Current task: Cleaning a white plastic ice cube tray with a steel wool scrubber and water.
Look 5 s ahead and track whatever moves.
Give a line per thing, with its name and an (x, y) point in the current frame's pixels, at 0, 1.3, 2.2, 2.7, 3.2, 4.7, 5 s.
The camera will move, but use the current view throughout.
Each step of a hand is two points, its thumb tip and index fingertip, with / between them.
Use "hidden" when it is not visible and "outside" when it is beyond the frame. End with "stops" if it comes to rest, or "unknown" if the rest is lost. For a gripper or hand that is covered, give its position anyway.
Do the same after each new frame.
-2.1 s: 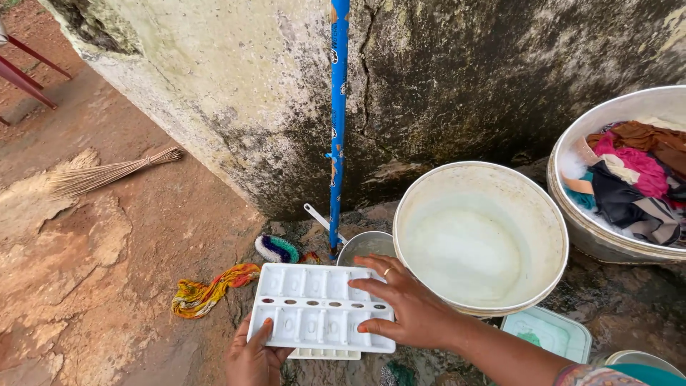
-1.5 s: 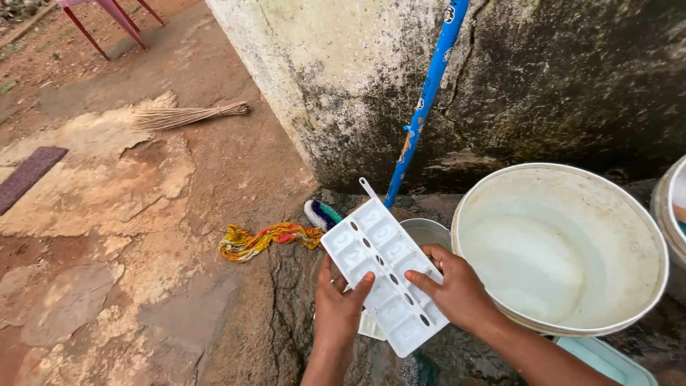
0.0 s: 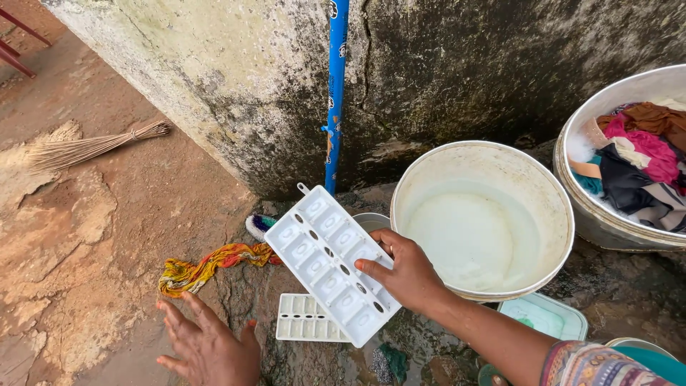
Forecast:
white plastic ice cube tray: (336, 264) (309, 272) (315, 269) (314, 267) (313, 263) (301, 252) (290, 246)
left hand: (248, 308)/(220, 310) (309, 291)/(304, 278) (312, 286)/(311, 278) (304, 294)/(308, 277) (275, 282)/(300, 266) (274, 295)/(287, 267) (266, 302)/(278, 269)
right hand: (358, 265)/(363, 246) (343, 286)/(345, 260) (349, 288)/(357, 257) (350, 281)/(354, 252) (335, 306)/(337, 274) (321, 321)/(303, 312) (316, 327)/(307, 302)

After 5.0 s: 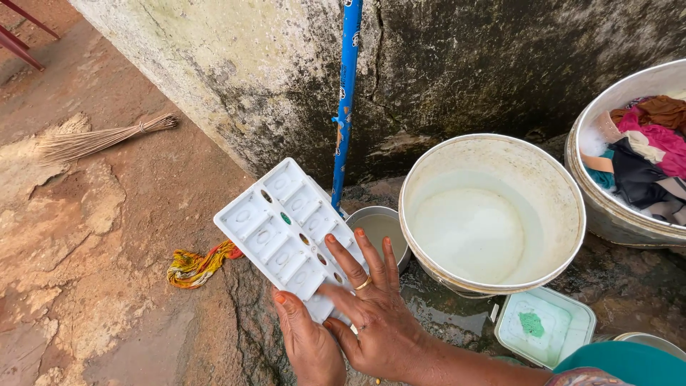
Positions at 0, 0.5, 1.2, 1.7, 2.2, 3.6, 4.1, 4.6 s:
white plastic ice cube tray: (300, 238) (313, 246) (268, 251) (279, 255) (295, 258) (324, 258) (312, 253) (308, 254)
left hand: (277, 294)/(288, 261) (284, 286)/(298, 260) (231, 296)/(258, 265) (242, 298)/(261, 269) (256, 285)/(276, 265) (280, 287)/(298, 260) (272, 284)/(288, 257) (268, 284)/(287, 260)
right hand: (326, 319)/(317, 295) (324, 320)/(313, 305) (331, 345)/(321, 313) (328, 332)/(323, 320) (332, 334)/(344, 310) (348, 288)/(350, 284) (351, 274)/(359, 250) (359, 267)/(365, 260)

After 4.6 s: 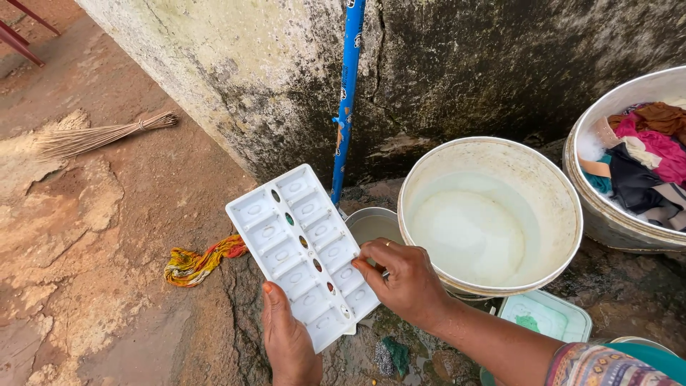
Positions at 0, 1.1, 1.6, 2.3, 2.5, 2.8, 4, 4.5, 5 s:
white plastic ice cube tray: (307, 254) (315, 262) (316, 260) (291, 256) (295, 256) (293, 256) (335, 261) (332, 264) (341, 261)
left hand: (266, 283)/(286, 260) (279, 301)/(291, 275) (287, 296)/(296, 270) (260, 294)/(276, 269) (262, 295)/(273, 273) (262, 294)/(274, 272) (300, 289)/(308, 270) (299, 290)/(307, 270) (312, 292)/(318, 267)
right hand: (357, 267)/(363, 261) (369, 243)/(362, 241) (367, 253)/(362, 252) (360, 271)/(359, 276) (364, 259)/(363, 276) (361, 267)/(362, 280) (367, 257)/(363, 247) (369, 253)/(358, 245) (375, 248)/(374, 250)

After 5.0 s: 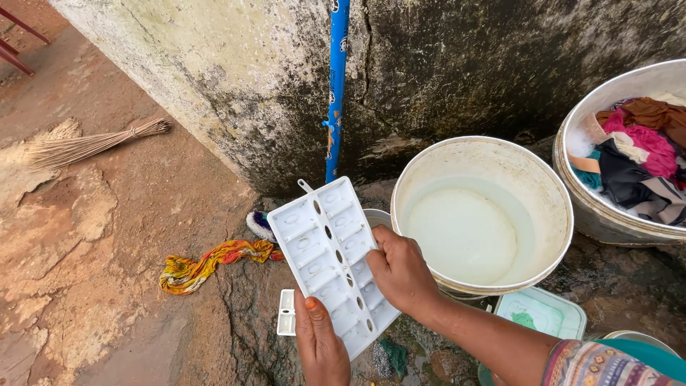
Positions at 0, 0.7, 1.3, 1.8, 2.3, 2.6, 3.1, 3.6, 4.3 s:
white plastic ice cube tray: (337, 265) (344, 269) (348, 269) (345, 274) (341, 274) (346, 275) (343, 272) (349, 278) (360, 275)
left hand: (308, 297)/(314, 272) (314, 297)/(320, 275) (323, 298)/(331, 276) (315, 301)/(322, 277) (311, 301)/(316, 275) (317, 301)/(328, 279) (320, 301)/(327, 282) (315, 303)/(329, 280) (336, 301)/(347, 283)
right hand: (371, 251)/(370, 253) (372, 240)/(365, 237) (371, 244)/(364, 234) (374, 233)/(368, 244) (376, 241)/(369, 247) (374, 231)/(367, 245) (386, 233)/(376, 233) (340, 286)/(338, 251) (348, 268)/(337, 253)

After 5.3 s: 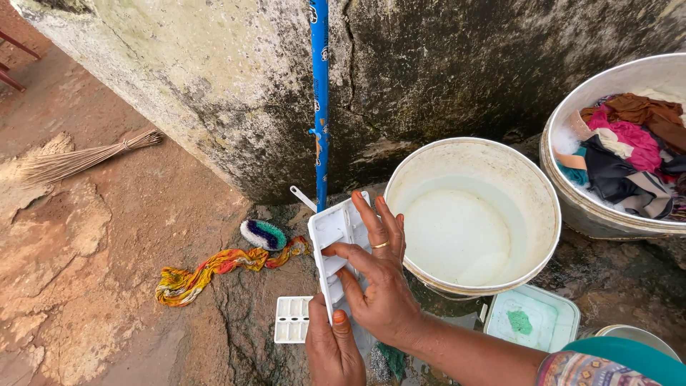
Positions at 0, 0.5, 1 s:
right hand: (340, 271)/(325, 259) (343, 267)/(343, 248) (345, 265)/(331, 255)

